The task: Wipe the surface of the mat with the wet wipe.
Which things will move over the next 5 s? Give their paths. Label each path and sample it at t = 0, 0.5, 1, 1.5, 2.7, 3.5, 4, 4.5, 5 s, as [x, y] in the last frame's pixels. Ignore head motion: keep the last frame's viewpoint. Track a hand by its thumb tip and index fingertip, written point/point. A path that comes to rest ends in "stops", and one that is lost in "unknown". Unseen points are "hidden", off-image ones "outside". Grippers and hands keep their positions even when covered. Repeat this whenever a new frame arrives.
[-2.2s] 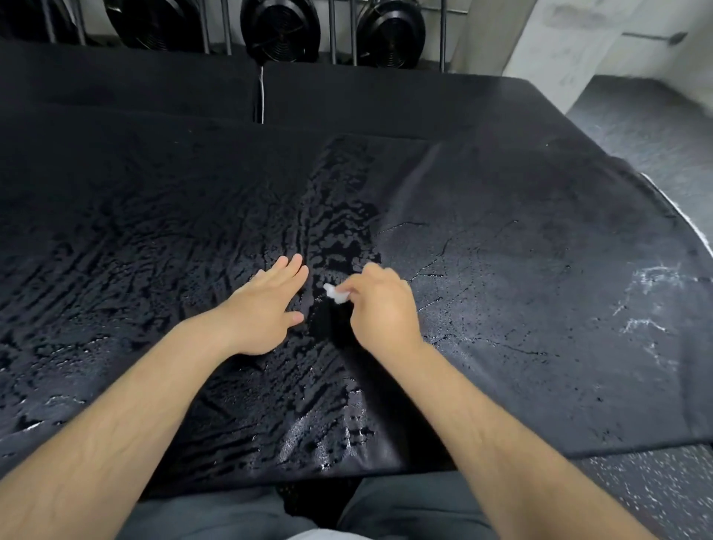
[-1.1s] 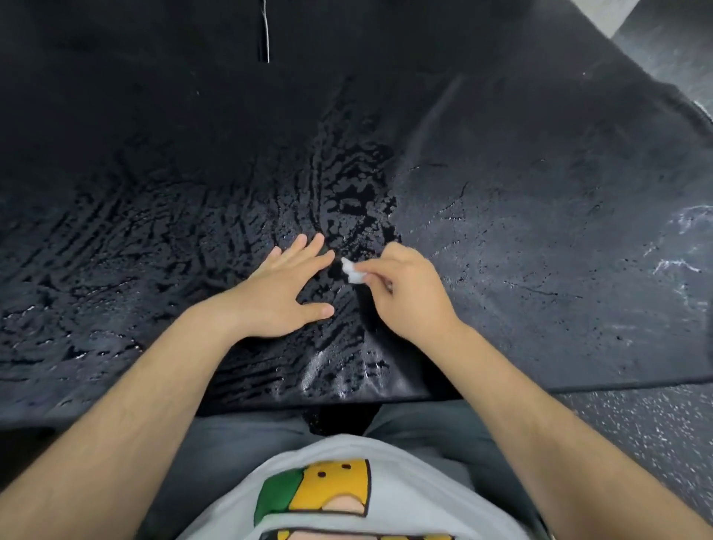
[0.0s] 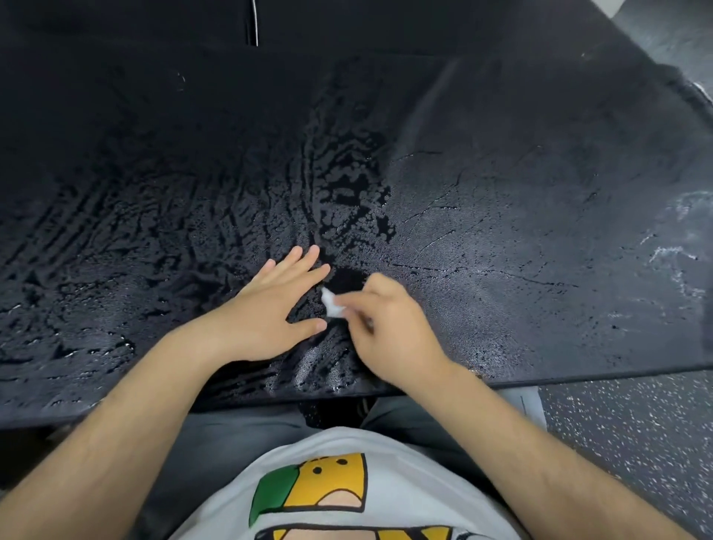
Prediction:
white wet wipe: [333, 303] [348, 344] [333, 379] [366, 375] [391, 294] [397, 227] [402, 222] [384, 213] [388, 170]
left hand: [326, 320]/[332, 259] [317, 320]/[332, 267] [315, 322]/[332, 269] [317, 317]/[338, 269] [374, 319]/[365, 234] [376, 285]/[357, 221] [365, 274]/[356, 188] [371, 250]/[358, 186] [370, 231]/[360, 162]
right hand: [351, 309]/[334, 302] [370, 342]/[351, 340] [357, 368]/[334, 372] [391, 374]/[372, 373] [416, 300]/[399, 296] [422, 230]/[403, 231] [421, 230]/[401, 219] [404, 216]/[384, 211] [411, 169]/[392, 170]

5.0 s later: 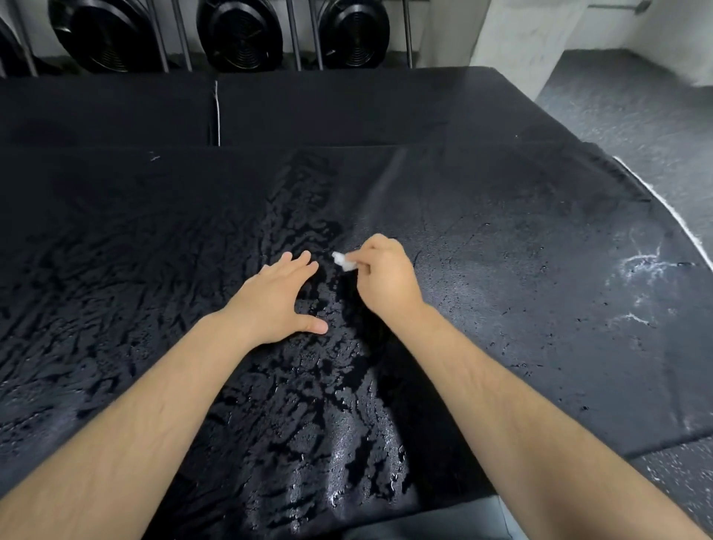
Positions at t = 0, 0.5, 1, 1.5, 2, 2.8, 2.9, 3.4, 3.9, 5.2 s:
white wet wipe: [344, 262] [357, 255] [355, 249] [347, 220] [345, 194] [361, 171] [361, 169] [332, 167] [342, 139] [358, 180]
left hand: [329, 326]/[316, 255] [341, 294]/[317, 248] [336, 300]/[317, 236] [340, 266]/[318, 206] [341, 265]/[315, 205] [337, 230]/[329, 173] [336, 231]/[328, 173] [338, 232]/[328, 174] [338, 228]/[328, 172] [364, 239]/[357, 181]
right hand: [367, 260]/[349, 261] [378, 260]/[361, 252] [373, 252]/[357, 247] [365, 220]/[350, 217] [362, 193]/[348, 190] [374, 173]/[376, 177] [377, 174]/[372, 176] [348, 168]/[339, 179] [356, 143]/[348, 146] [370, 185]/[357, 181]

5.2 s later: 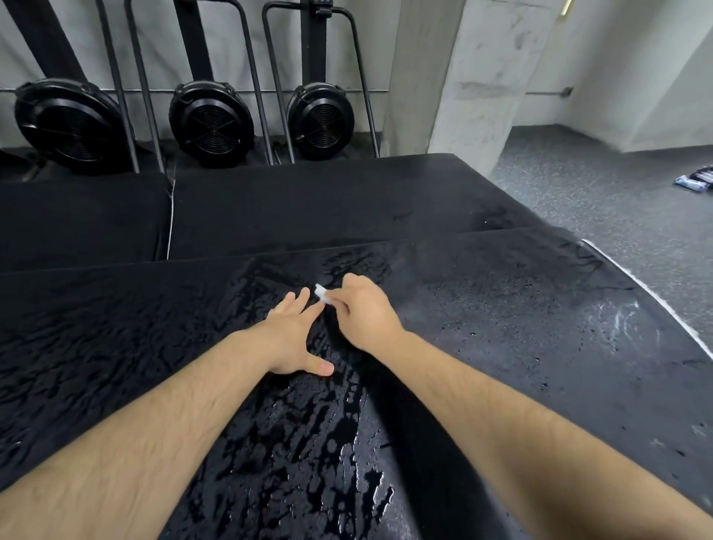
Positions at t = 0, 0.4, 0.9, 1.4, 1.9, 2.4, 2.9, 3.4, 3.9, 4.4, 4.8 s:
white wet wipe: [323, 294] [325, 311] [362, 301] [342, 353] [344, 390] [371, 380] [383, 416] [359, 473] [368, 512] [392, 474] [404, 521]
left hand: [332, 370]/[322, 296] [338, 385]/[323, 315] [338, 387]/[321, 314] [334, 429]/[333, 342] [335, 427]/[329, 374] [334, 444]/[330, 383] [342, 488]/[339, 410] [341, 488]/[338, 411] outside/[357, 471] outside/[358, 472] outside/[358, 502]
right hand: [338, 300]/[322, 294] [343, 313]/[328, 311] [377, 301]/[364, 298] [357, 362]/[340, 349] [373, 396]/[339, 381] [397, 395]/[366, 364] [408, 429]/[388, 414] [388, 486]/[365, 474] [406, 529]/[376, 517] [428, 488]/[404, 477] [438, 532]/[415, 524]

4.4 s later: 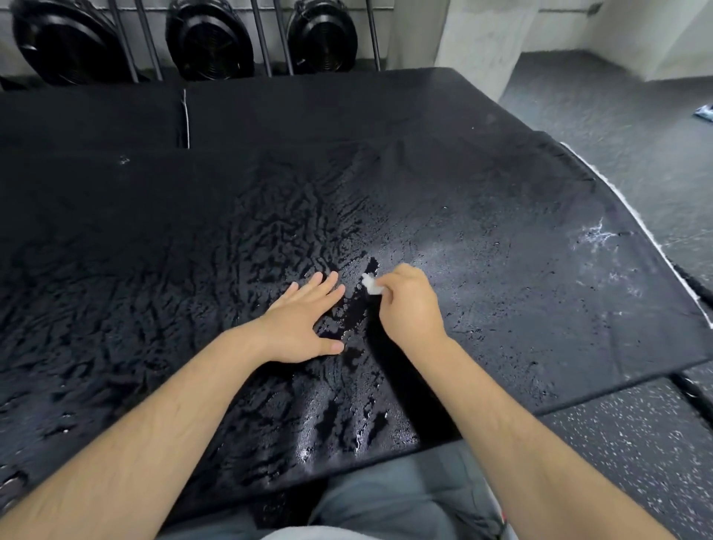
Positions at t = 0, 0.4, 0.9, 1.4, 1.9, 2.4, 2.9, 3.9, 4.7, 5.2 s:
white wet wipe: [371, 284] [378, 308] [360, 350] [384, 359] [378, 377] [366, 439] [465, 402] [369, 345] [290, 372] [298, 399]
black mat with white edge: [234, 269] [234, 269] [234, 269] [234, 269] [234, 269] [234, 269] [234, 269] [247, 230] [226, 216] [226, 227]
left hand: [344, 343]/[347, 280] [349, 356]/[346, 294] [351, 369]/[349, 304] [366, 411]/[364, 333] [363, 411]/[363, 335] [364, 414]/[384, 358] [399, 472]/[427, 384] [280, 382]/[341, 354] [267, 374]/[263, 365] [249, 391]/[242, 391]
right hand: [396, 290]/[380, 288] [400, 312]/[385, 312] [378, 357]/[365, 357] [405, 367]/[392, 363] [396, 389]/[385, 386] [396, 437]/[373, 433] [490, 407]/[474, 395] [394, 353]/[377, 334] [300, 374]/[289, 375] [326, 393]/[302, 393]

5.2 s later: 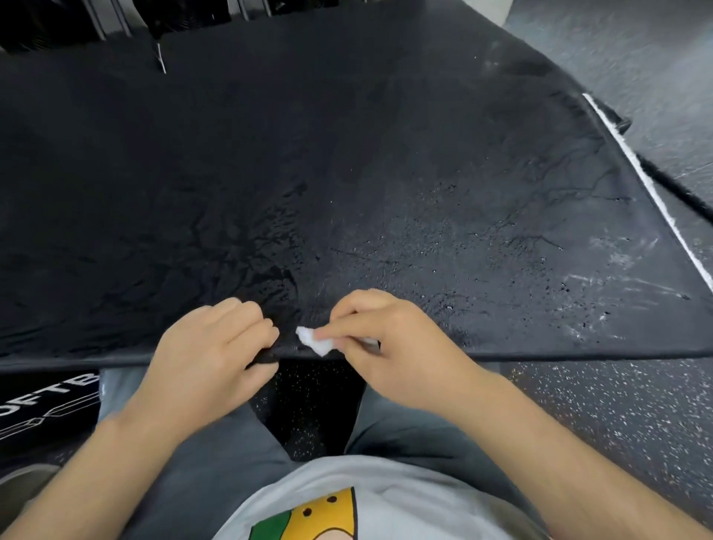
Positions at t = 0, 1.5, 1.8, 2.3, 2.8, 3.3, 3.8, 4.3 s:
white wet wipe: [316, 341] [294, 295] [325, 251] [331, 251] [313, 214] [308, 210] [328, 214] [341, 179]
left hand: [267, 337]/[260, 338] [304, 320]/[291, 250] [308, 281]/[300, 226] [315, 284]/[303, 221] [313, 253]/[306, 187] [312, 252]/[299, 181] [318, 228]/[303, 171] [318, 225]/[304, 170]
right hand: [344, 333]/[320, 335] [312, 294]/[299, 301] [346, 254]/[331, 254] [347, 250]/[331, 252] [329, 212]/[320, 216] [331, 212]/[307, 205] [351, 215]/[326, 210] [352, 169]/[340, 170]

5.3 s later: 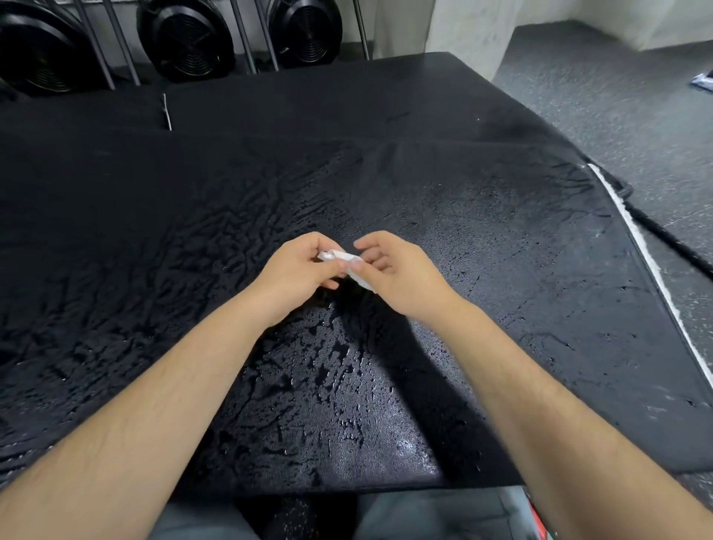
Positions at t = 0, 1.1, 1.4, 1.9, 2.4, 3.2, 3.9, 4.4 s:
white wet wipe: [348, 265] [344, 271] [349, 256] [339, 252] [365, 215] [329, 197] [359, 187] [335, 171]
left hand: [346, 264]/[343, 262] [327, 285]/[317, 249] [325, 287]/[302, 235] [328, 287]/[306, 227] [339, 269]/[315, 210] [325, 259]/[300, 200] [343, 240]/[318, 185] [328, 225]/[305, 179]
right hand: [353, 262]/[354, 251] [327, 299]/[334, 278] [333, 278]/[337, 260] [327, 272]/[330, 259] [346, 220]/[351, 218] [306, 206]/[315, 199] [348, 199]/[348, 190] [327, 176]/[325, 169]

